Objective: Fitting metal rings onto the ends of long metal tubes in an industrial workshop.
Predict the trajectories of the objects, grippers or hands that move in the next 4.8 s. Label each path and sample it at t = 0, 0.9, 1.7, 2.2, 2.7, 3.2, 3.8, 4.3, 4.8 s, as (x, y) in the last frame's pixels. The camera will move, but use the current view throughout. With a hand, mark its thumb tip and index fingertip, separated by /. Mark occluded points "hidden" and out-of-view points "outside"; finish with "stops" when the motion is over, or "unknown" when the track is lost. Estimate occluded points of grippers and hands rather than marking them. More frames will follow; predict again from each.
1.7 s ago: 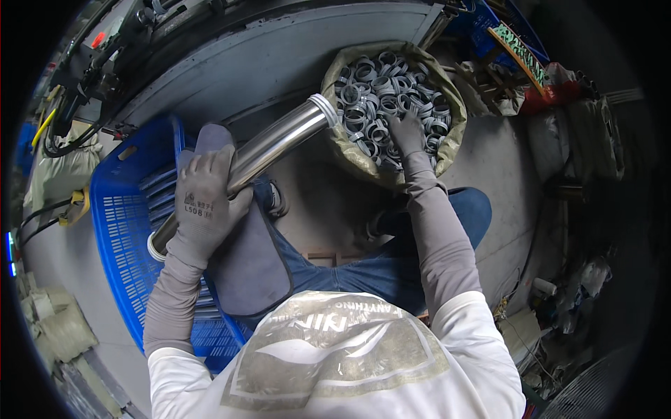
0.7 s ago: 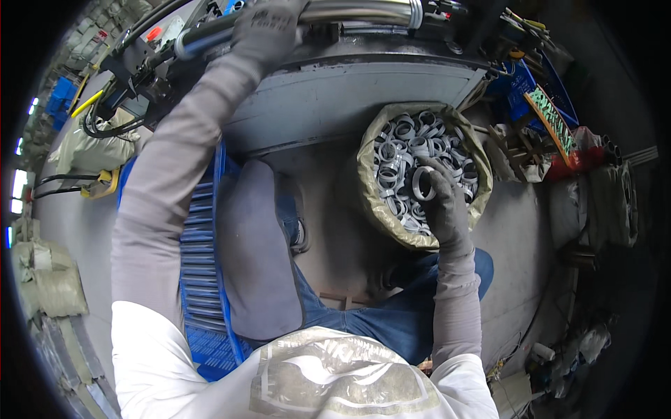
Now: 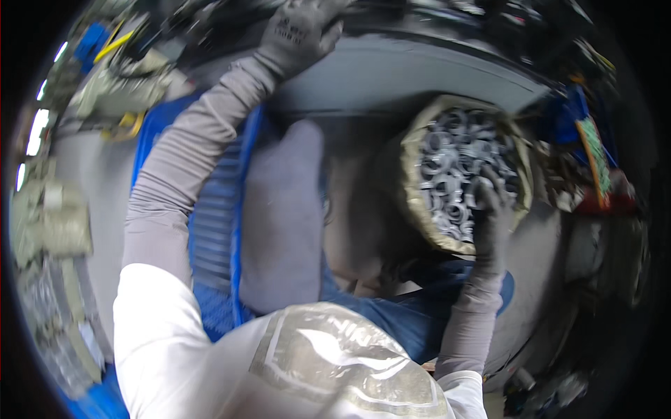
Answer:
shiny metal tube: hidden (236, 201) (297, 207) (289, 201) (315, 101) (329, 189) (324, 194) (334, 198) (332, 202)
grey metal ring: (479, 193) (457, 202) (404, 208) (381, 199) (424, 199) (210, 224) (206, 223) (212, 219) (211, 214)
grey metal ring: hidden hidden hidden hidden hidden hidden (457, 191) (444, 200) (435, 204)
left hand: (335, 25)/outside (254, 203)/(254, 197) (347, 228)/(361, 185) (350, 221)/(370, 180) (295, 132)/(309, 89) (333, 205)/(344, 164) (322, 208)/(334, 167) (327, 214)/(342, 170) (332, 221)/(348, 176)
right hand: (484, 192)/(481, 176) (445, 201)/(451, 182) (393, 198)/(391, 180) (388, 185)/(380, 175) (458, 170)/(450, 156) (430, 221)/(434, 211) (445, 193)/(454, 184) (432, 207)/(447, 180) (422, 194)/(432, 171)

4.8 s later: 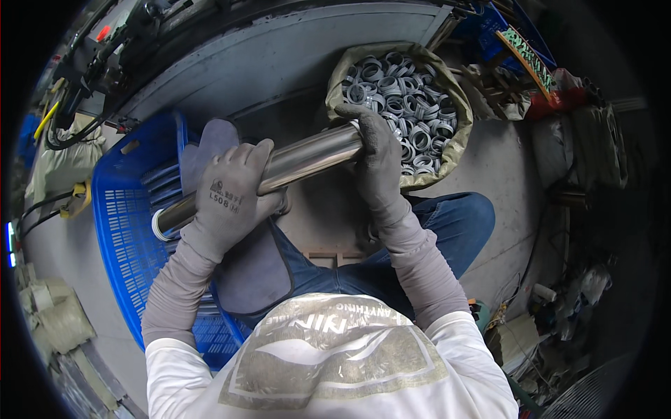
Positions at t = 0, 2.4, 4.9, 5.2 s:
grey metal ring: hidden (411, 115) (338, 154) (319, 158)
left hand: (271, 191)/(269, 144) (231, 11)/outside (291, 189)/(292, 149) (293, 186)/(297, 144)
right hand: (343, 132)/(343, 106) (414, 116)/(408, 94) (330, 145)/(319, 130) (315, 146)/(314, 132)

